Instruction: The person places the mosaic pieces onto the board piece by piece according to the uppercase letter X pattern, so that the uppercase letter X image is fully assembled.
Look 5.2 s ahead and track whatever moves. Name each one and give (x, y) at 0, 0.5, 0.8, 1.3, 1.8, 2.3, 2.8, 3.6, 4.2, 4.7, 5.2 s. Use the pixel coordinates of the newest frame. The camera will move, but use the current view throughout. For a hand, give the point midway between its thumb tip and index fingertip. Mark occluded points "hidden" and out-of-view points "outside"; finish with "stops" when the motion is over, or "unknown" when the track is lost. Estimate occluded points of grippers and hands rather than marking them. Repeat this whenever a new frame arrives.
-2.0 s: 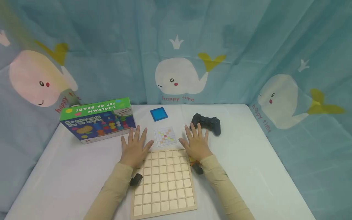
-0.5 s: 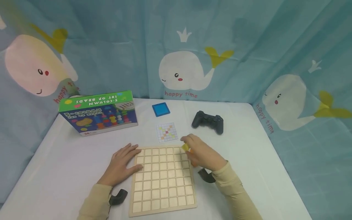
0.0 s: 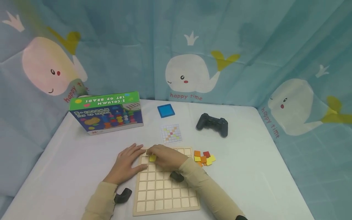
yellow square tile: (212, 158) (212, 158) (212, 158) (212, 158) (212, 158) (216, 158) (203, 149) (182, 157) stops
right hand: (147, 158) (147, 160) (147, 159) (183, 148) (211, 158) (216, 159) (201, 152) (179, 159) (179, 159) (191, 156) (209, 157)

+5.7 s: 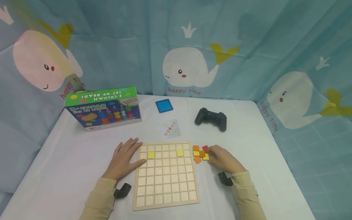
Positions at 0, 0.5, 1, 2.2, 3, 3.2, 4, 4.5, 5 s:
yellow square tile: (206, 156) (211, 156) (190, 147) (159, 162) stops
orange square tile: (202, 153) (202, 153) (202, 153) (202, 153) (202, 153) (202, 154) (203, 155) (203, 152) (183, 157)
right hand: (204, 159) (211, 156) (190, 148) (157, 163) (159, 163) (172, 155) (199, 157) (200, 155) (182, 160)

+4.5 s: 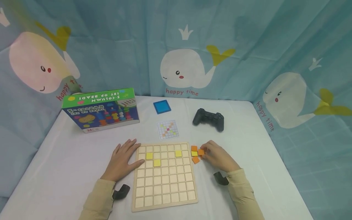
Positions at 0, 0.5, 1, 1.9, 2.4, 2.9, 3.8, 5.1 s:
orange square tile: (201, 152) (182, 157) (173, 160) stops
orange square tile: (194, 149) (194, 149) (194, 149) (194, 149) (194, 149) (194, 149) (188, 151) (165, 171)
right hand: (198, 155) (180, 161) (171, 163) (169, 166) (182, 151) (193, 152) (187, 156) (161, 174)

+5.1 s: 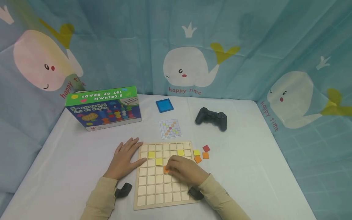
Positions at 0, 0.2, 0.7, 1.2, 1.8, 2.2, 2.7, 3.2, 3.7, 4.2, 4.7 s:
yellow square tile: (197, 153) (197, 153) (197, 153) (196, 153) (196, 153) (197, 154) (180, 159) (161, 177) (159, 178) stops
right hand: (163, 173) (163, 173) (181, 157) (194, 156) (194, 155) (196, 156) (180, 163) (159, 180) (157, 182) (156, 183) (157, 179)

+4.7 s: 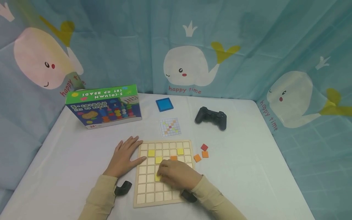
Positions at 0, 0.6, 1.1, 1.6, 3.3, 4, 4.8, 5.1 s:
orange square tile: (197, 158) (196, 158) (196, 158) (198, 159) (174, 176) stops
right hand: (157, 177) (192, 160) (194, 160) (195, 162) (172, 180) (192, 161) (201, 151) (200, 149)

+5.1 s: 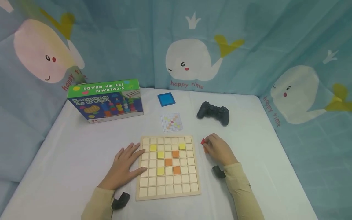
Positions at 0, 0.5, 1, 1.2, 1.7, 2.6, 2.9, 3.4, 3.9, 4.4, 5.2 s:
red square tile: (203, 142) (185, 151) (159, 170) (155, 175) (151, 181) stops
orange square tile: (206, 150) (206, 150) (206, 150) (206, 150) (206, 150) (206, 150) (206, 150) (206, 149) (208, 150) (205, 151) (191, 173)
right hand: (202, 145) (182, 155) (156, 175) (151, 178) (147, 183) (148, 181) (170, 162) (201, 150) (204, 151) (202, 154) (187, 177)

